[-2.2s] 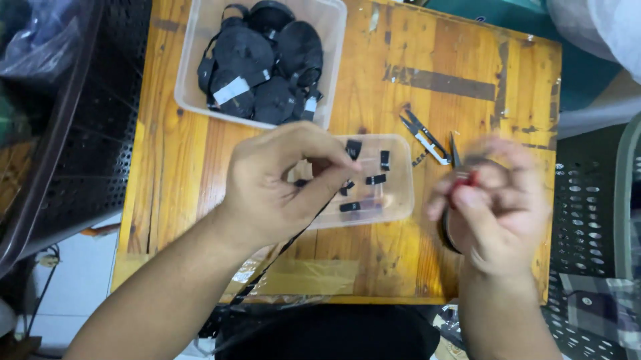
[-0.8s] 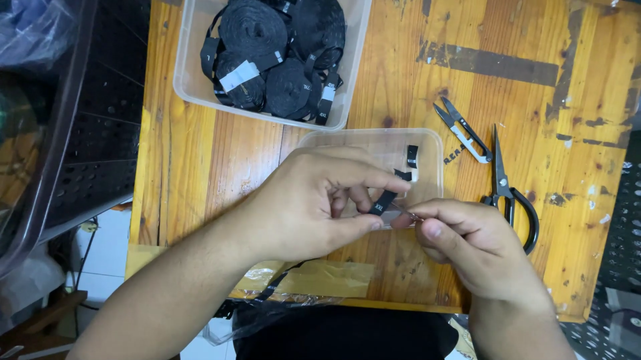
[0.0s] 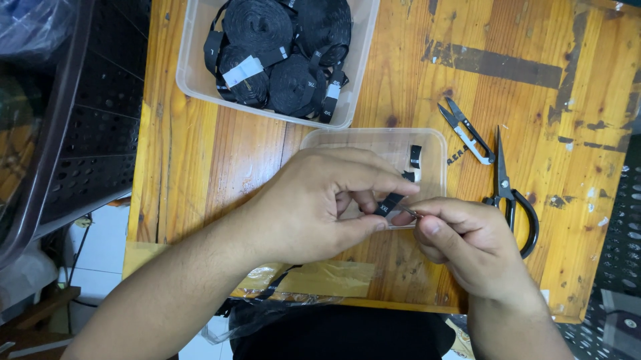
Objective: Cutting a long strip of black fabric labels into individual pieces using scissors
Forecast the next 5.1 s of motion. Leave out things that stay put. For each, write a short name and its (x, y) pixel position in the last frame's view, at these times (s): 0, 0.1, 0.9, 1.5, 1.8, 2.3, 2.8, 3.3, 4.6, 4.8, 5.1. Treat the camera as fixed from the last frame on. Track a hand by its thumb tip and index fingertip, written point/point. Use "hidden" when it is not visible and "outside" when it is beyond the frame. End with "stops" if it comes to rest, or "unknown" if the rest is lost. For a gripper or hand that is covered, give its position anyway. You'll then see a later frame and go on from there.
left hand: (391, 224)/(415, 191) (392, 222)/(416, 191) (393, 221)/(423, 193) (390, 220)/(416, 185) (383, 216)/(412, 179) (388, 217)/(415, 182) (385, 214)/(411, 178) (391, 216)/(419, 181) (397, 216)/(425, 182) (398, 217)/(425, 183) (392, 218)/(426, 175)

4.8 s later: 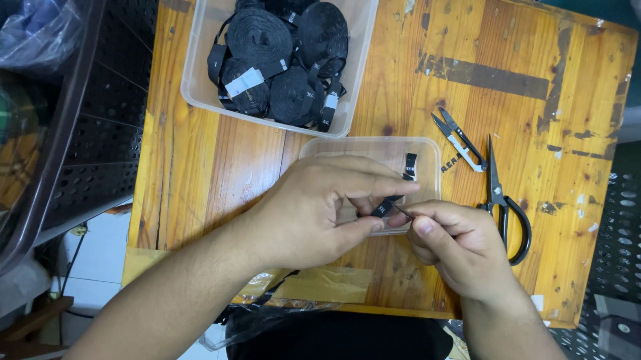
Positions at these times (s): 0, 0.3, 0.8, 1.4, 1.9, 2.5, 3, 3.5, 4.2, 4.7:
long black fabric label strip: (290, 274) (281, 275) (298, 263) (302, 265) (311, 264) (308, 268) (307, 269) (305, 270) stops
red thread snips: (410, 218) (409, 214) (422, 211) (427, 208) (416, 221) (409, 220) stops
left hand: (394, 222)/(419, 188) (388, 222)/(420, 181) (369, 209)/(393, 174) (384, 194)/(380, 200) (377, 220)/(400, 195) (381, 225)/(406, 192) (384, 226)/(407, 192) (383, 225)/(402, 191) (382, 222)/(408, 182) (382, 221)/(406, 188)
right hand: (420, 223)/(393, 221) (419, 221)/(394, 223) (430, 219)/(407, 212) (436, 217)/(412, 210) (427, 227)/(400, 227) (417, 226)/(391, 224) stops

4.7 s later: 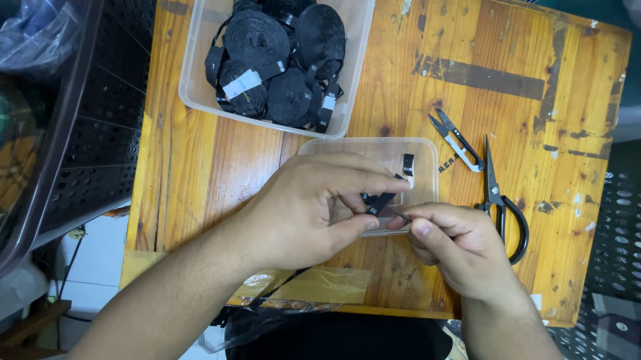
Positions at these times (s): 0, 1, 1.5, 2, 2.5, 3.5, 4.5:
long black fabric label strip: (299, 272) (299, 273) (298, 273) (296, 272) (292, 275) (291, 275) (308, 262)
red thread snips: (407, 219) (405, 218) (405, 218) (407, 219) (405, 219) (406, 218) (546, 148)
left hand: (379, 221)/(402, 188) (380, 224)/(406, 188) (383, 223)/(407, 190) (377, 222)/(402, 184) (387, 225)/(407, 188) (382, 222)/(409, 189) (360, 208)/(364, 207)
right hand: (417, 226)/(392, 223) (416, 225)/(389, 223) (416, 225)/(390, 222) (419, 226)/(390, 222) (414, 226)/(389, 223) (415, 226)/(389, 222) (536, 145)/(551, 143)

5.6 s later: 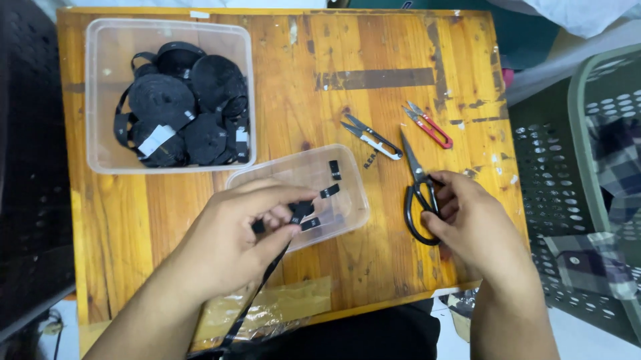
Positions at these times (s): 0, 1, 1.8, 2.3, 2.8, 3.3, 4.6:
long black fabric label strip: (270, 268) (220, 312) (215, 312) (212, 312) (228, 306) (228, 293) (249, 304)
large black scissors: (420, 182) (381, 283) (357, 280) (359, 274) (364, 280) (384, 278) (356, 285)
left hand: (293, 228)/(316, 198) (289, 250)/(310, 227) (285, 253)/(312, 225) (286, 254)/(313, 221) (290, 233)/(290, 226) (273, 218)/(277, 223) (281, 266)/(316, 235)
right hand: (428, 220)/(428, 177) (371, 296)/(356, 277) (349, 299)/(341, 266) (350, 298)/(342, 264) (366, 322)/(351, 253) (391, 291)/(376, 265) (367, 332)/(337, 251)

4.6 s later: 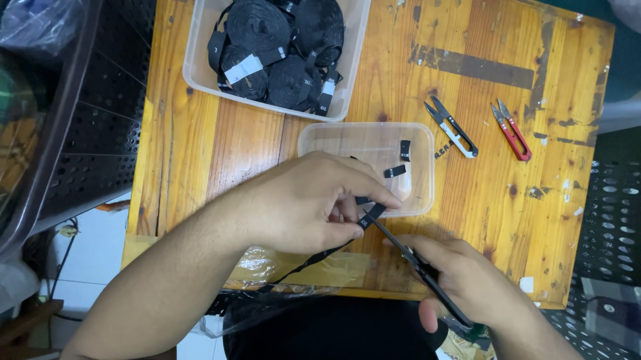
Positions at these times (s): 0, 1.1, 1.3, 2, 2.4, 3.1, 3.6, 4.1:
long black fabric label strip: (316, 258) (317, 244) (309, 245) (311, 253) (308, 254) (304, 258) (301, 259) (318, 245)
large black scissors: (421, 270) (428, 262) (428, 263) (429, 266) (425, 265) (424, 269) (421, 267) (435, 261)
left hand: (356, 231)/(400, 210) (357, 203)/(365, 192) (350, 198)/(355, 203) (365, 211)/(390, 198) (363, 218)/(396, 207) (356, 225)/(397, 212) (355, 227)/(398, 212) (360, 210)/(383, 188)
right hand: (422, 318)/(391, 233) (454, 323)/(392, 239) (449, 323)/(393, 237) (436, 318)/(395, 236) (436, 318)/(396, 234) (429, 320)/(393, 235) (409, 313)/(393, 233) (421, 311)/(404, 231)

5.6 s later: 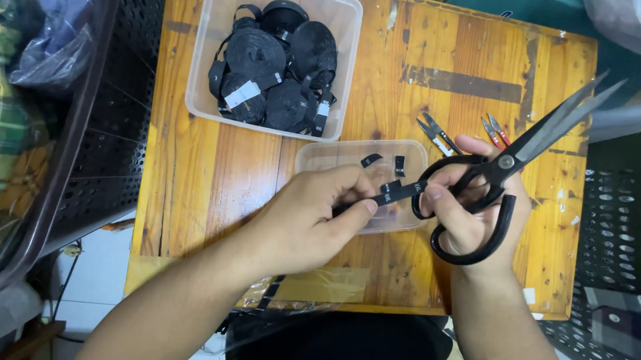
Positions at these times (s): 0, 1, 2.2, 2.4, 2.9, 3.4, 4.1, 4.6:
long black fabric label strip: (342, 209) (340, 200) (345, 209) (346, 209) (346, 207) (348, 192) (348, 210) (346, 209)
large black scissors: (504, 168) (454, 269) (408, 264) (407, 263) (406, 262) (403, 263) (404, 268) (401, 264)
left hand: (374, 207)/(378, 214) (375, 199)/(377, 210) (384, 210)/(389, 213) (383, 209)/(387, 211) (381, 207)/(385, 212) (346, 190)/(340, 212) (381, 208)/(374, 224) (377, 208)/(361, 227)
right hand: (431, 183)/(462, 142) (442, 248)/(405, 247) (423, 318)/(377, 254) (421, 316)/(377, 255) (410, 311)/(380, 254) (431, 323)/(372, 250) (430, 320)/(377, 253) (418, 313)/(375, 257)

